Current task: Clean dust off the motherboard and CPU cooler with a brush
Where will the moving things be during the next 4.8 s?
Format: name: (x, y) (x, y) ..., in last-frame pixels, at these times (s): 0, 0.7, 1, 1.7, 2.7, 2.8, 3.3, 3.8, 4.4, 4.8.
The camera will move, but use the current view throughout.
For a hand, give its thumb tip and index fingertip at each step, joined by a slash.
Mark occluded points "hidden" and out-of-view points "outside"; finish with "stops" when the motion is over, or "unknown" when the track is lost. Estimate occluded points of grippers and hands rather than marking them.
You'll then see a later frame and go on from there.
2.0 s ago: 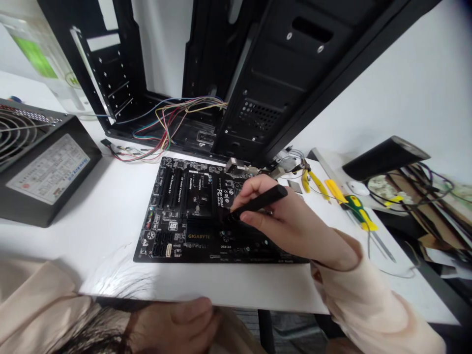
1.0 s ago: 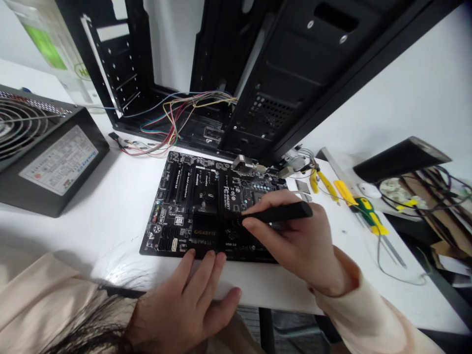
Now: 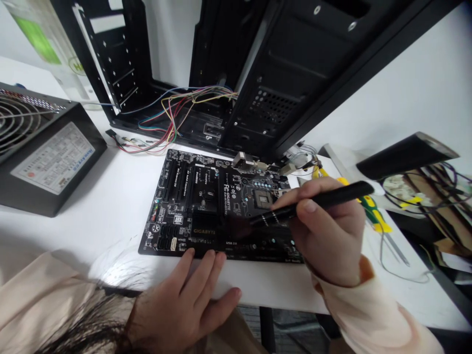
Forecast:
black dusting brush: (295, 210) (295, 253) (233, 257) (230, 233) (242, 172) (223, 194) (236, 177) (240, 160) (247, 152) (220, 206)
right hand: (293, 203)/(300, 198) (266, 254)/(263, 244) (208, 263)/(203, 261) (202, 242)/(202, 241) (223, 179)/(219, 181) (215, 196)/(212, 196) (217, 186)/(214, 187) (222, 163)/(227, 164) (234, 154)/(229, 147) (211, 217)/(202, 213)

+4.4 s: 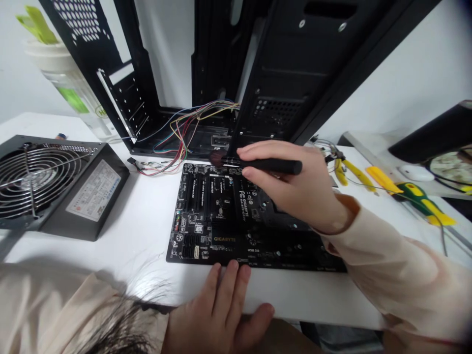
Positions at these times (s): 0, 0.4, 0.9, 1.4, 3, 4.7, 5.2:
black dusting brush: (257, 163) (238, 220) (248, 219) (229, 236) (215, 234) (217, 266) (224, 266)
right hand: (244, 167)/(238, 161) (231, 231)/(222, 228) (231, 233)/(221, 230) (225, 236)/(215, 233) (212, 245)/(202, 240) (224, 291)/(197, 294) (227, 280)/(208, 288)

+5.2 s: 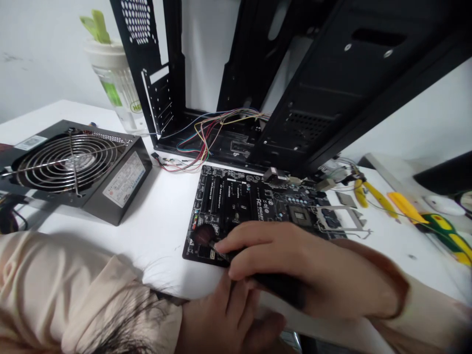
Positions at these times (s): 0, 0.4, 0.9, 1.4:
black dusting brush: (247, 266) (276, 271) (256, 264) hidden
right hand: (250, 280)/(231, 284) (259, 286)/(245, 284) (253, 280)/(238, 277) unknown

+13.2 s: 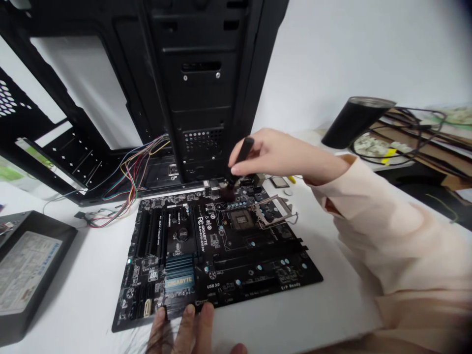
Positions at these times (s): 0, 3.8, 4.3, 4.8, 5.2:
black dusting brush: (237, 167) (263, 282) (288, 263) (273, 319) outside
right hand: (230, 170)/(229, 169) (265, 280)/(264, 298) (280, 270)/(289, 291) unknown

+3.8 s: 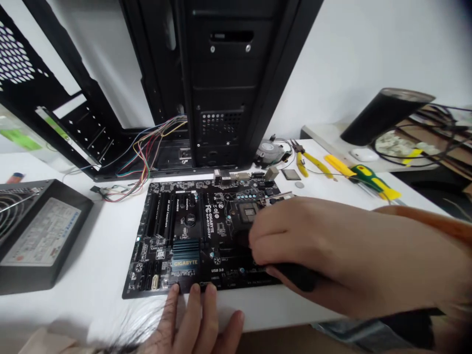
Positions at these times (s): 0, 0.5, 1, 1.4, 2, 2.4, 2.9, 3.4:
black dusting brush: (274, 260) (300, 245) (301, 282) (252, 312) (266, 343) (261, 305) outside (289, 331)
right hand: (276, 258)/(275, 273) (291, 251)/(299, 270) unknown

